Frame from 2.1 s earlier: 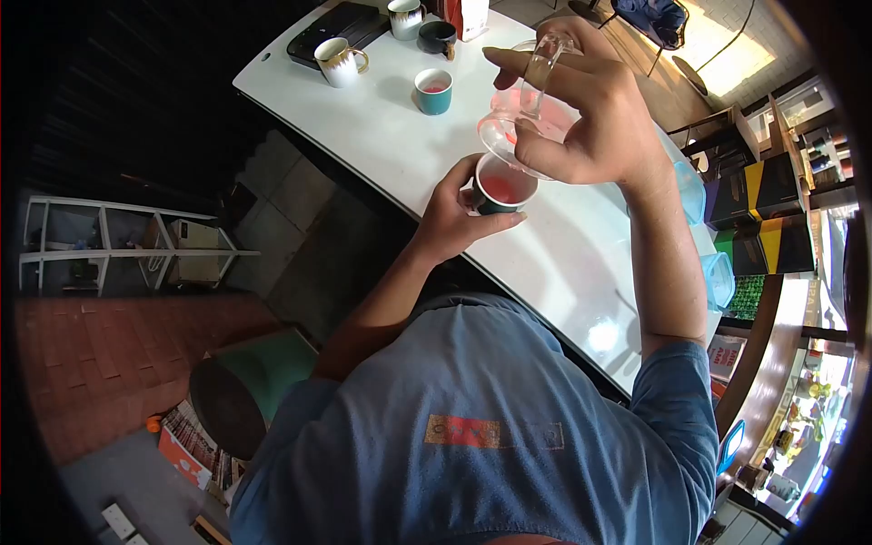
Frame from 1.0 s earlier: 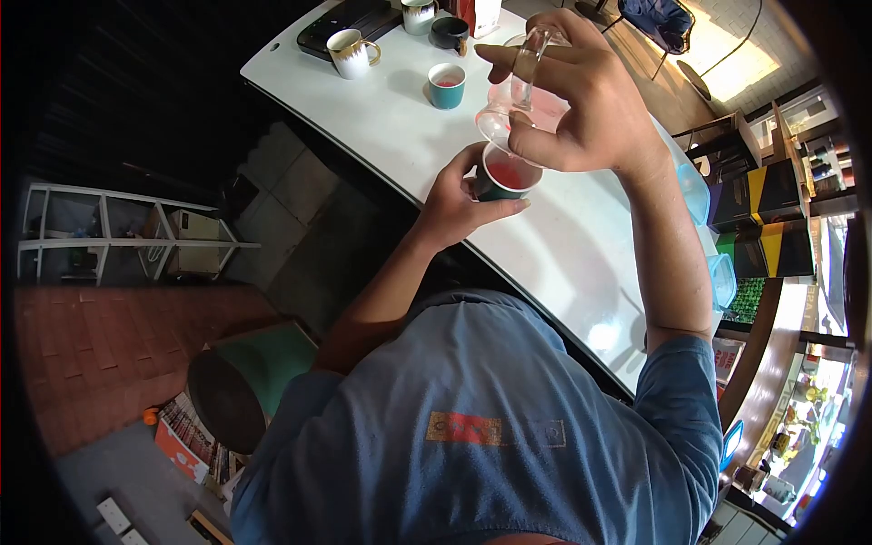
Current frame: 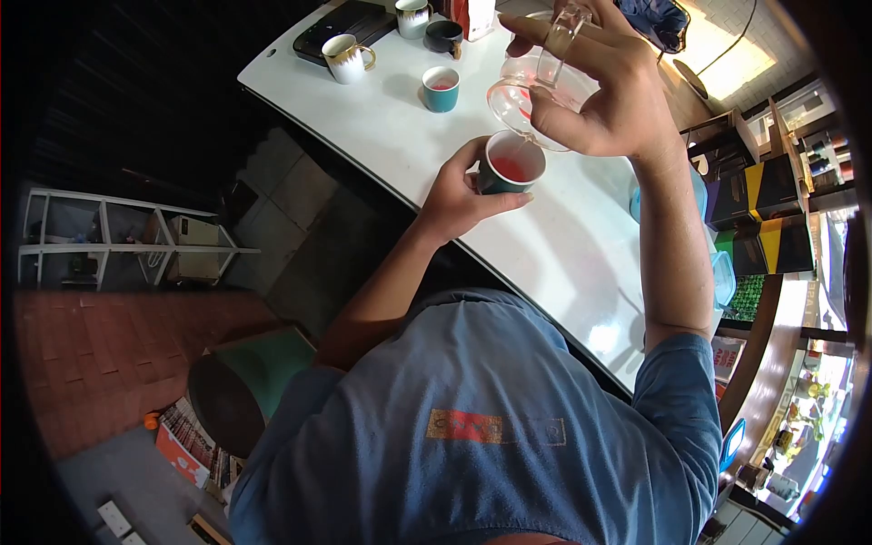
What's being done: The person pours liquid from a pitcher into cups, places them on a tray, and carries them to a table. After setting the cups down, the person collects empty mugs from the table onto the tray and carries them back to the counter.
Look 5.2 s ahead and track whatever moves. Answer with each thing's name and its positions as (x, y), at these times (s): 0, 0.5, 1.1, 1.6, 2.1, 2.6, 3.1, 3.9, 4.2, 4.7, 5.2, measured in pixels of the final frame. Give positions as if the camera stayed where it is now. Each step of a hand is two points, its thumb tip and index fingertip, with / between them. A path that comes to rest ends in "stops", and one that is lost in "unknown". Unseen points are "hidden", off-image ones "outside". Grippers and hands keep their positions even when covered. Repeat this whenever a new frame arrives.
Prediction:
clear glass pitcher: (541, 84) (530, 80) (534, 87) (535, 98) (539, 76) (507, 24) (455, 29) (437, 30) (434, 30) (430, 27) (429, 21)
teal cup with white interior: (511, 163) (505, 157) (509, 160) (510, 169) (515, 150) (453, 114) (374, 105) (361, 108) (356, 110) stops
left hand: (526, 196)/(511, 142) (519, 189)/(505, 135) (521, 194)/(507, 144) (521, 201)/(505, 140) (529, 177)/(512, 130) (466, 139)/(453, 94) (388, 122)/(375, 87) unknown
right hand: (553, 100)/(514, 20) (543, 99)/(510, 20) (553, 94)/(506, 31) (551, 109)/(503, 38) (555, 92)/(510, 30) (521, 9)/outside (455, 24)/outside (442, 42)/(423, 13) (438, 42)/(418, 14) (437, 43)/(415, 16) (439, 39)/(411, 11)

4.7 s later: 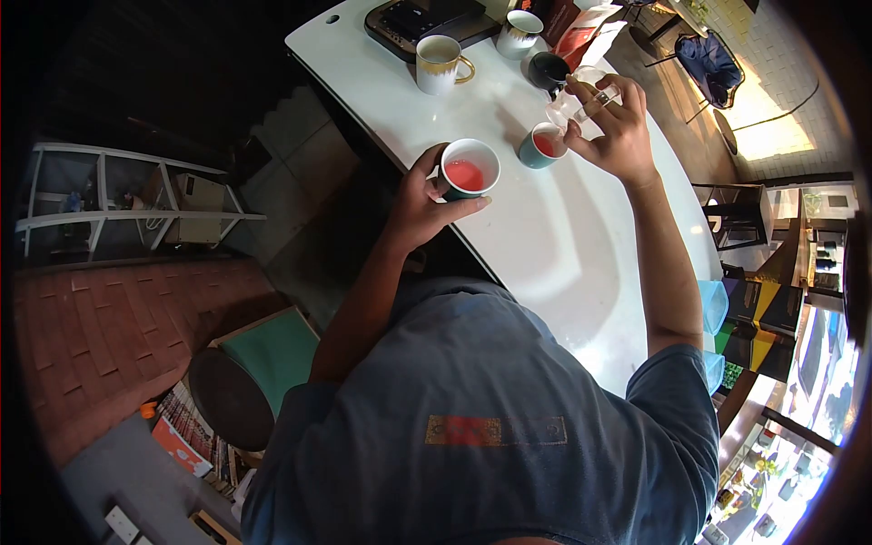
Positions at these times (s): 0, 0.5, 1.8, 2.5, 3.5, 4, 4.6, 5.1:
clear glass pitcher: (579, 101) (586, 98) (585, 100) (636, 144) (634, 319) (639, 320) stops
teal cup with white interior: (466, 170) (468, 173) (467, 170) (489, 175) (587, 221) (601, 208) (611, 209) (609, 208)
left hand: (484, 201)/(467, 147) (483, 201)/(470, 150) (484, 196)/(467, 149) (497, 199)/(488, 148) (591, 245)/(594, 209) (607, 232)/(606, 195) (619, 233)/(614, 196) (593, 238)/(588, 199)
right hand: (577, 120)/(569, 81) (585, 121)/(575, 79) (585, 124)/(577, 89) (652, 147)/(675, 124) (653, 331)/(654, 318) (662, 335)/(656, 324) (626, 336)/(654, 342) (640, 333)/(652, 341)

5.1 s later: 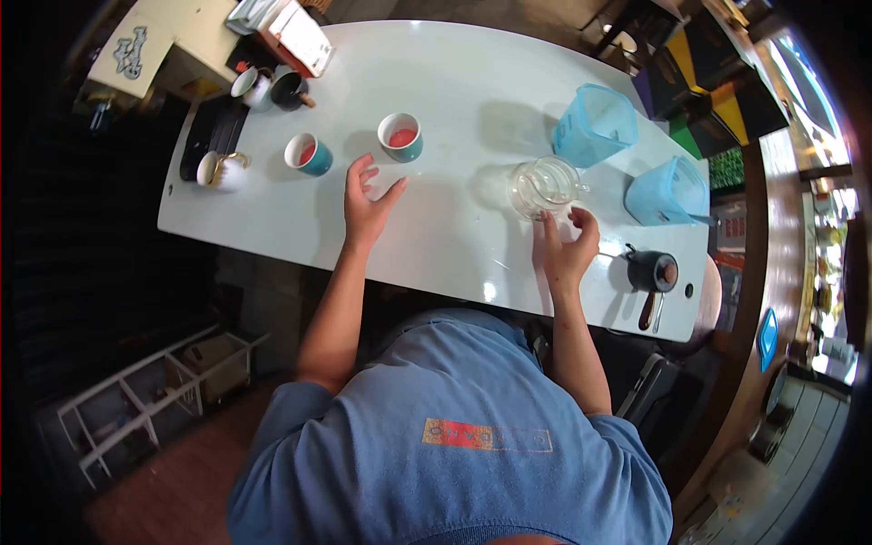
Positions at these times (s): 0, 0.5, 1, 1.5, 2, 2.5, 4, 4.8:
round dark serving tray: (306, 482) (306, 482) (306, 482) (306, 482) (313, 475) (309, 485) (361, 299) (365, 262)
left hand: (402, 177)/(370, 153) (305, 292)/(290, 285) (320, 516)/(311, 517) outside outside outside (318, 364)/(312, 353) (309, 316)/(306, 305)
right hand: (546, 212)/(572, 207) (444, 252)/(454, 249) (298, 433)/(286, 429) (314, 476)/(298, 462) (304, 458)/(288, 444) (288, 470)/(290, 465) (435, 262)/(432, 232) (442, 250)/(457, 212)

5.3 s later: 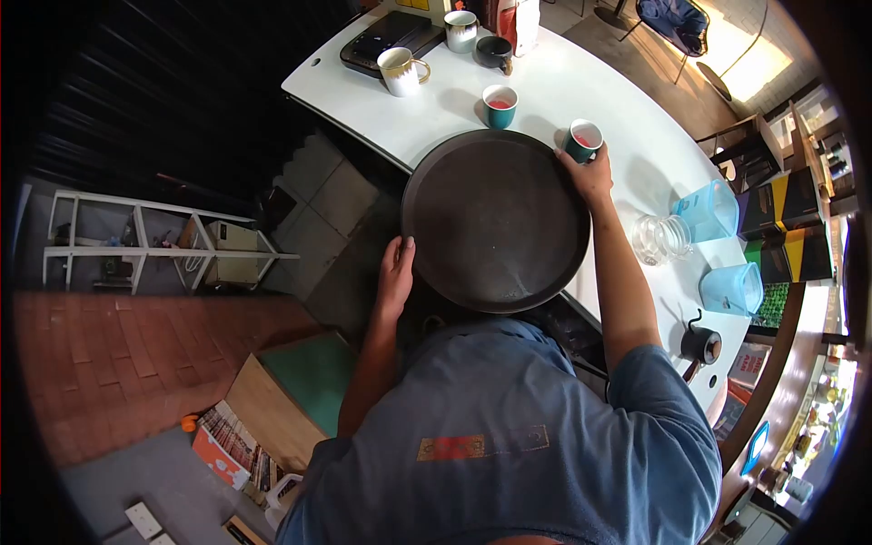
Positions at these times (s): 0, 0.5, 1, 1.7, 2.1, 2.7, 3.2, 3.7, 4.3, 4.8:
teal cup with white interior: (583, 142) (579, 138) (552, 171) (534, 178) (534, 178) (534, 178) (534, 178) (563, 172) (469, 173) (216, 239)
teal cup with white interior: (500, 106) (500, 106) (500, 106) (495, 101) (482, 106) (488, 218) (485, 216) (478, 218) (395, 244) (258, 288)
round dark serving tray: (496, 221) (497, 221) (495, 220) (494, 221) (494, 221) (498, 220) (500, 217) (498, 217) (431, 232) (292, 269)
left hand: (410, 236)/(410, 232) (410, 256)/(405, 247) (413, 253)/(409, 245) (406, 277)/(406, 270) (397, 282)/(397, 279) (423, 263)/(419, 254) (423, 256)/(420, 249) (427, 231)/(423, 232) (346, 270)/(343, 262) (226, 313)/(220, 301)
right hand: (560, 148)/(595, 134) (559, 145)/(588, 130) (532, 190)/(563, 160) (479, 113)/(501, 82) (467, 111)/(485, 73) (477, 236)/(484, 187) (571, 194)/(590, 180) (573, 176)/(577, 163) (513, 169)/(513, 161) (341, 198)/(347, 167)

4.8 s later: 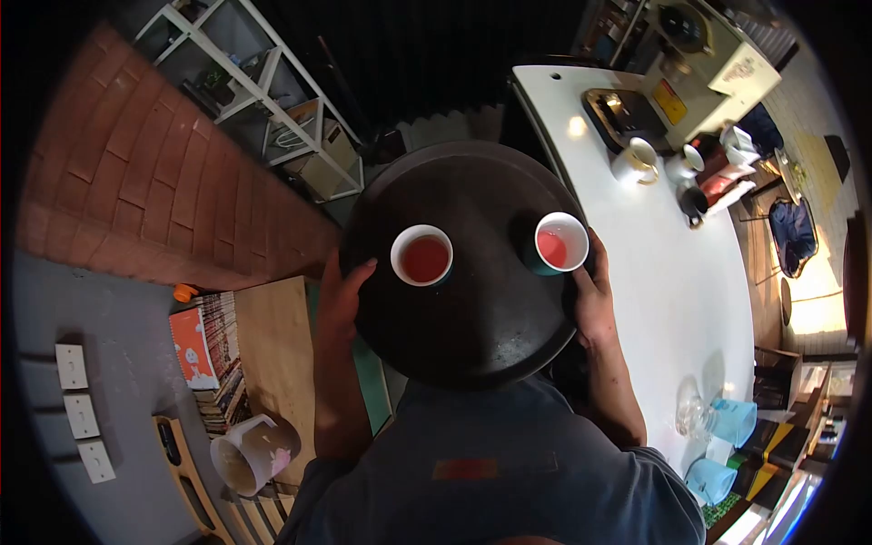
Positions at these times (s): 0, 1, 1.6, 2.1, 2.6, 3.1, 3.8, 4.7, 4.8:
teal cup with white interior: (557, 244) outside outside outside outside (626, 3) (685, 33) (741, 88) (749, 98)
teal cup with white interior: (422, 256) (406, 38) outside outside (599, 6) (623, 15) (679, 46) (723, 79) (729, 85)
round dark serving tray: (466, 264) (439, 46) (483, 17) (551, 18) (593, 27) (617, 34) (673, 56) (721, 93) (728, 99)
left hand: (372, 256)/(362, 232) (381, 33)/(377, 29) outside outside outside/(613, 6) (630, 9)/(637, 17) (685, 37)/(685, 45) (721, 70)/(723, 77) (727, 75)/(727, 83)
right hand: (576, 254)/(587, 226) (506, 40)/(520, 28) (519, 18)/(544, 17) (571, 29)/(594, 32) (589, 26)/(609, 33) (611, 30)/(630, 38) (676, 53)/(686, 64) (735, 101)/(744, 113) (744, 108)/(752, 121)

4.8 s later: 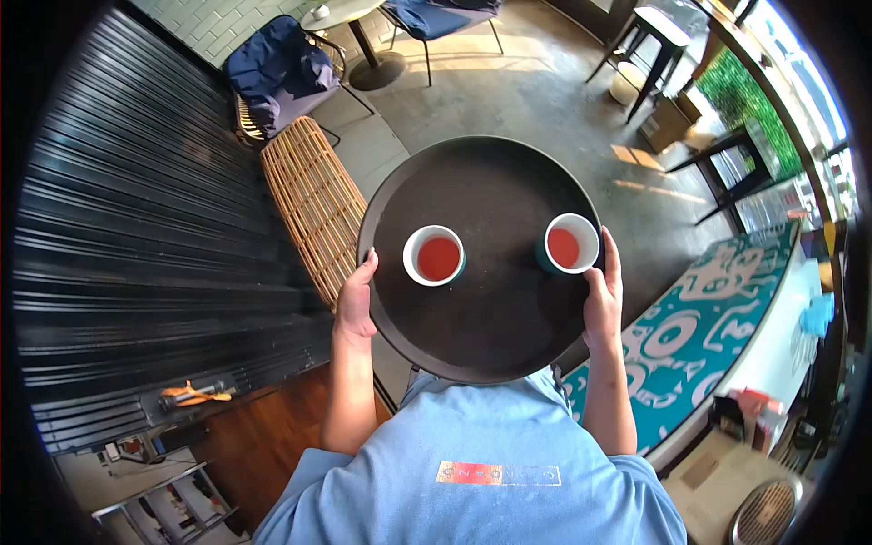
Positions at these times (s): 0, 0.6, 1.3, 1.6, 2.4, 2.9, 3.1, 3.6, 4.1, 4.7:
teal cup with white interior: (568, 244) (456, 27) outside outside outside outside (352, 3) (348, 1) (348, 1) hidden
teal cup with white interior: (435, 256) (390, 83) (359, 20) (341, 11) (290, 25) (289, 21) (294, 20) (302, 17) (313, 17) (357, 15)
round dark serving tray: (480, 259) (417, 78) (375, 14) (357, 4) (303, 16) (300, 15) (302, 15) (305, 14) (310, 13) (348, 33)
left hand: (372, 245)/(394, 239) (345, 90)/(363, 90) (328, 30)/(342, 26) (318, 19)/(328, 15) (275, 31)/(282, 30) (278, 22)/(281, 25) (282, 20)/(285, 25) (290, 17)/(291, 24) (304, 22)/(304, 26) (387, 37)/(375, 42)
right hand: (587, 264)/(603, 225) (455, 52)/(478, 25) outside outside outside (351, 6)/outside (352, 9)/(350, 4) (350, 7)/outside outside (371, 13)/(344, 21)

